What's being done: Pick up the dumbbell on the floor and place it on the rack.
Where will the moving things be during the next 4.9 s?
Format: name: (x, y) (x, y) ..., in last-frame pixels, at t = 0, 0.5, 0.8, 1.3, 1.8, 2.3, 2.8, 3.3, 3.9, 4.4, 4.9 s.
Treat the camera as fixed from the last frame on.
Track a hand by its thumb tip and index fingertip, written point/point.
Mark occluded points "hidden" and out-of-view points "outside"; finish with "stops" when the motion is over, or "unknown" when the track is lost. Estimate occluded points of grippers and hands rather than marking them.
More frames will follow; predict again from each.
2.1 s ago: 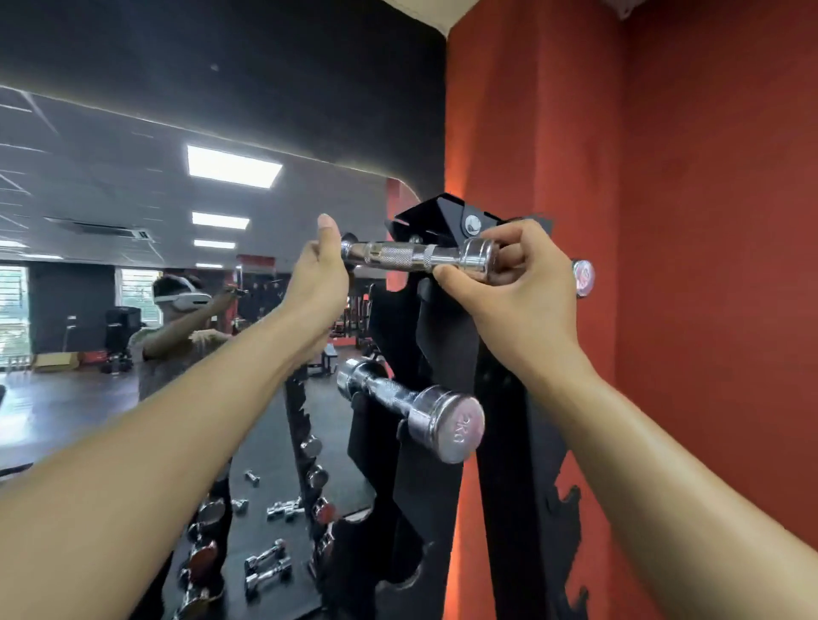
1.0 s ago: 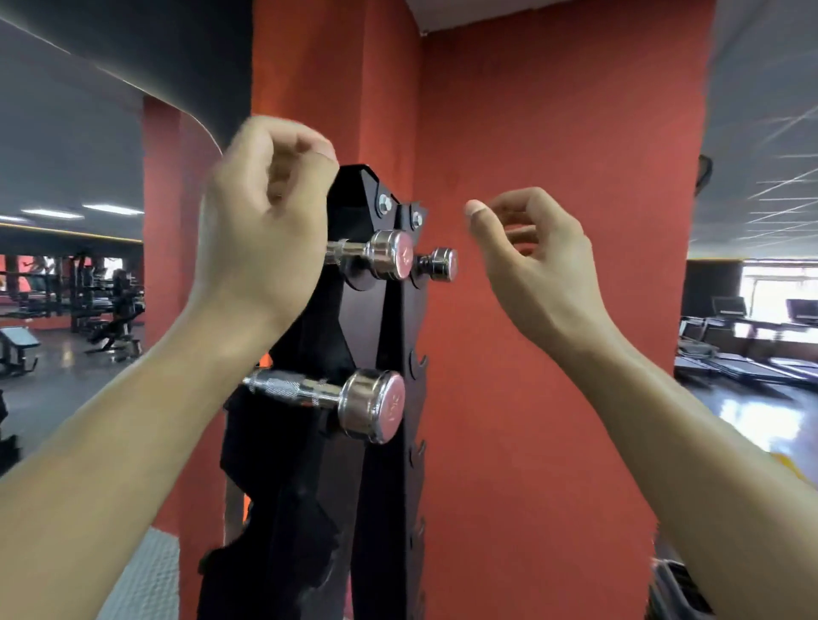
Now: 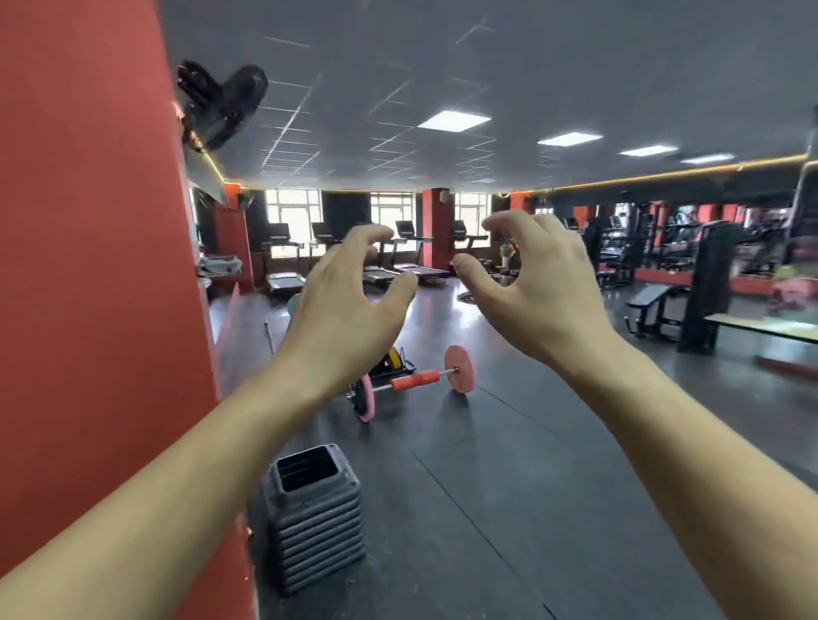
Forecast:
chrome 2 kg dumbbell: hidden hidden hidden hidden hidden hidden (547, 396) (572, 539) outside outside (597, 572)
left hand: (410, 271)/(398, 228) (455, 251)/(449, 227) (480, 239)/(475, 220) (501, 235)/(495, 223) (470, 238)/(464, 230) (420, 260)/(409, 255) (463, 366)/(455, 368) (560, 561)/(562, 578) outside outside (597, 587)/(587, 592)
right hand: (461, 253)/(483, 227) (499, 246)/(515, 228) (518, 234)/(531, 220) (525, 236)/(532, 225) (483, 239)/(486, 231) (422, 260)/(415, 252) (458, 367)/(441, 365) (554, 556)/(539, 566) outside outside (569, 589)/(572, 581)

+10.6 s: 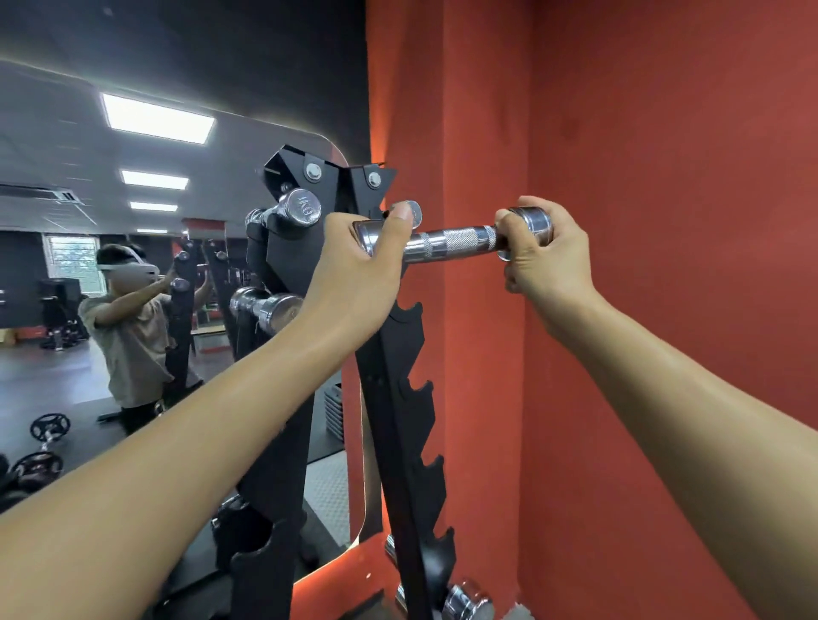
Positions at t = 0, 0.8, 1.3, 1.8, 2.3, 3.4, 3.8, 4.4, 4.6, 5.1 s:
chrome 2 kg dumbbell: (454, 240) (430, 289) (403, 288) (404, 294) stops
left hand: (404, 199)/(383, 231) (453, 298)/(424, 282) (444, 290)/(413, 281) (437, 292)/(418, 278) (438, 252)/(436, 251) (600, 279)/(618, 283) outside unknown
right hand: (500, 213)/(513, 204) (420, 253)/(418, 257) (359, 256)/(357, 266) (371, 259)/(365, 287) (400, 254)/(390, 263) (704, 241)/(679, 248) outside unknown

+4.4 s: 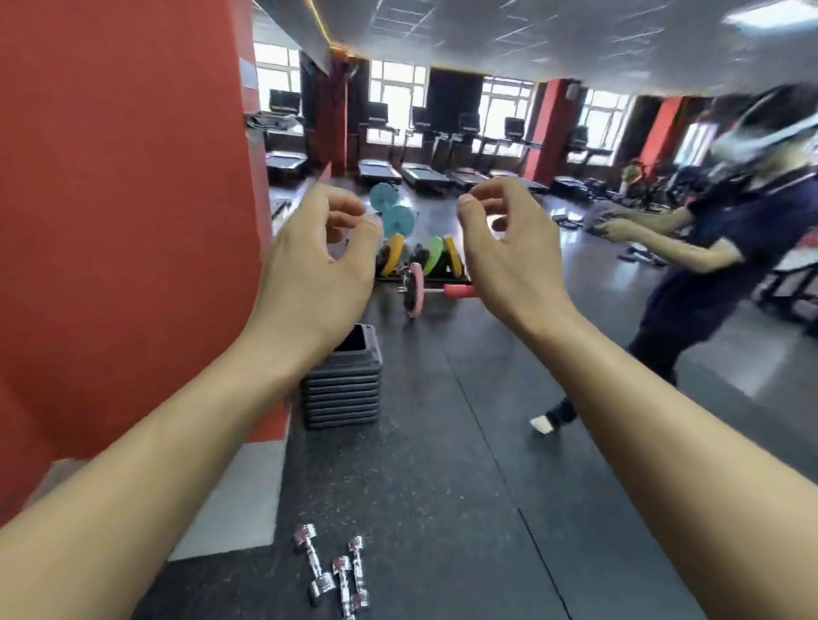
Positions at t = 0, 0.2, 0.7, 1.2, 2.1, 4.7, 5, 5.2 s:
left hand: (370, 214)/(366, 211) (521, 254)/(513, 247) (625, 330)/(618, 325) (524, 493)/(518, 489) outside (436, 60)/outside (224, 3)/outside outside
right hand: (465, 193)/(464, 196) (607, 228)/(604, 229) (696, 313)/(688, 312) (564, 486)/(568, 477) outside unknown

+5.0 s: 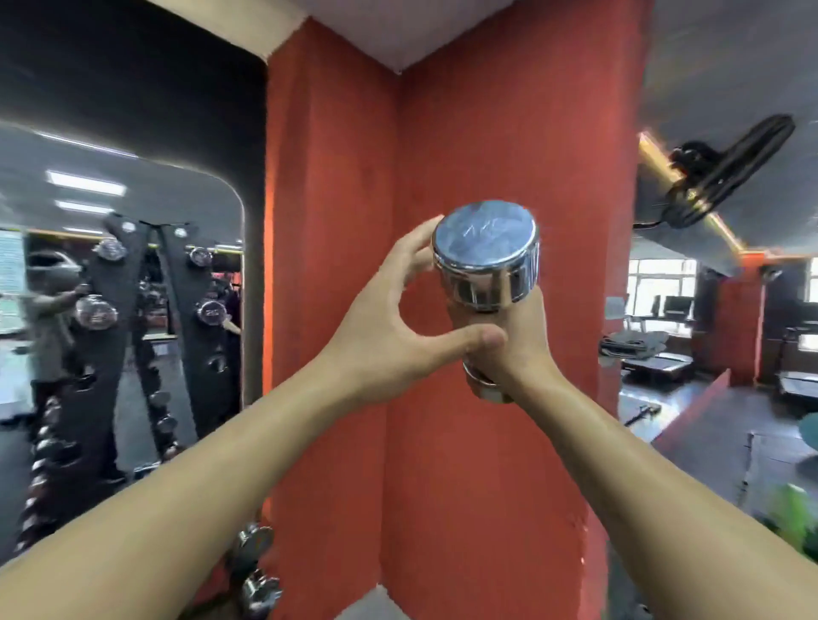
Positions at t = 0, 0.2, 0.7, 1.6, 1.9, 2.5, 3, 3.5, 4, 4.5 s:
chrome 4 kg dumbbell: (489, 307) (416, 302) (263, 317) (121, 315) (91, 315) (38, 231) (7, 294) outside outside (15, 441)
left hand: (505, 344)/(447, 217) (407, 298)/(359, 218) (239, 319)/(205, 291) (84, 287)/(53, 260) (40, 292)/outside (3, 203)/(16, 216) (15, 267)/(15, 275) outside outside/(11, 377) (46, 396)/(63, 422)
right hand: (456, 310)/(459, 312) (387, 295)/(397, 312) (237, 329)/(242, 329) (167, 357)/(175, 303) (151, 344)/(156, 293) (71, 255)/(110, 199) (52, 323)/(71, 274) outside/(12, 335) outside (25, 475)/(63, 440)

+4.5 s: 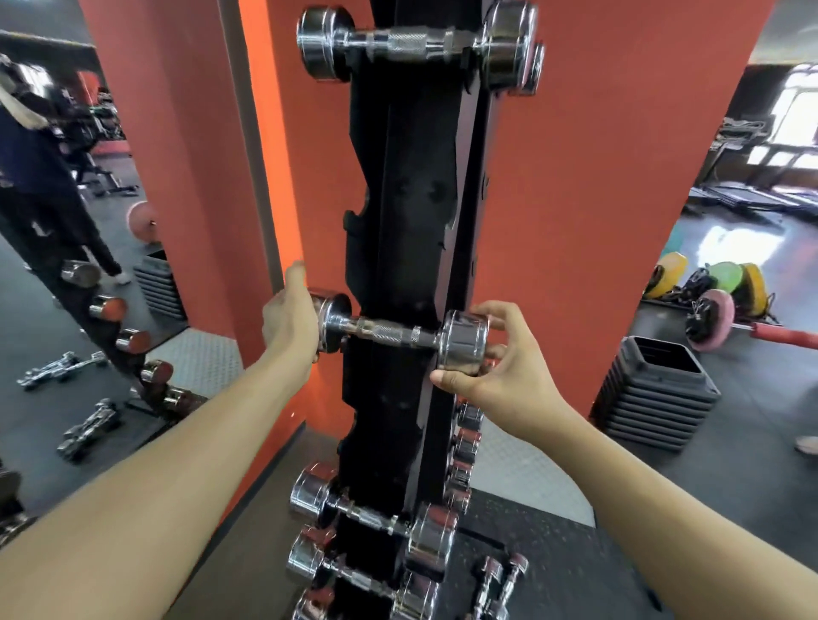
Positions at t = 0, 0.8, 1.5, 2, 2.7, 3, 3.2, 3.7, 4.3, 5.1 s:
small chrome dumbbell: hidden hidden (707, 602) (707, 602) (707, 602) (707, 602) (707, 602) (707, 602) (707, 604) (747, 590)
left hand: (294, 259)/(316, 300) (438, 186)/(441, 182) outside outside outside outside outside outside/(761, 611) outside/(706, 614) outside/(752, 603)
right hand: (431, 377)/(468, 313) (530, 217)/(548, 192) outside outside outside outside outside (778, 593)/(766, 570) (697, 591)/(700, 593) (737, 578)/(733, 572)

